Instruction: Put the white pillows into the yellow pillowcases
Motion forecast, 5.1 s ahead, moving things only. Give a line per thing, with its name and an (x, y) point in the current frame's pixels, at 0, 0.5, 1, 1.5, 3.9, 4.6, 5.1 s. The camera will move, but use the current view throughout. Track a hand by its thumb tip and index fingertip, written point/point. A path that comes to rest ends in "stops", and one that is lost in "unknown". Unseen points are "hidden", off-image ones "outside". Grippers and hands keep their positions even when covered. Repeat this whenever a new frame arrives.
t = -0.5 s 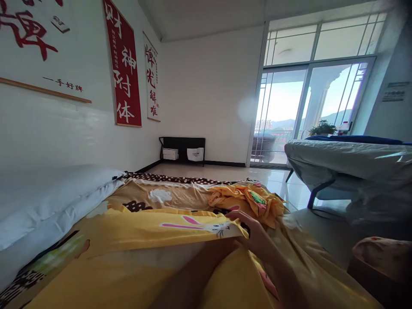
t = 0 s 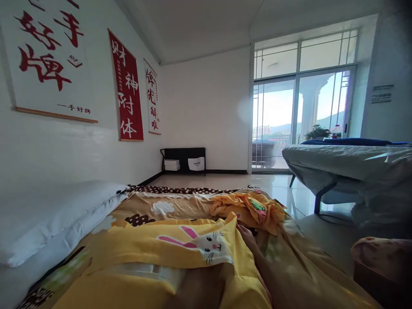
pillow in yellow bunny pillowcase: (171, 270) (183, 263) (185, 251) (192, 251) (195, 249) (193, 251) (194, 254)
left hand: (228, 278)/(227, 267) (212, 227)/(217, 231) (218, 207)/(217, 212) (212, 202)/(207, 205) (236, 205)/(235, 207) (233, 223)/(232, 226) (228, 235)/(230, 243)

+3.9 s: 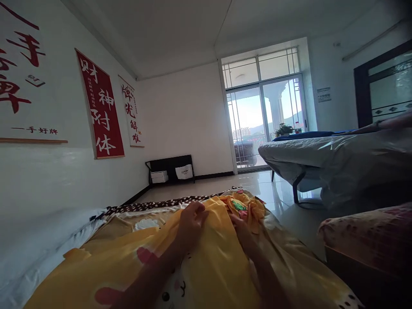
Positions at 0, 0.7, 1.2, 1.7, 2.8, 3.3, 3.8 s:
pillow in yellow bunny pillowcase: (167, 270) (163, 274) (162, 277) (161, 278) outside outside outside
left hand: (206, 212)/(205, 215) (204, 232)/(204, 235) (197, 246)/(199, 255) (199, 235)/(197, 245) (154, 161)/(154, 169) (24, 97)/(40, 105) outside
right hand: (228, 212)/(226, 212) (215, 218)/(219, 221) (223, 215)/(215, 213) unknown

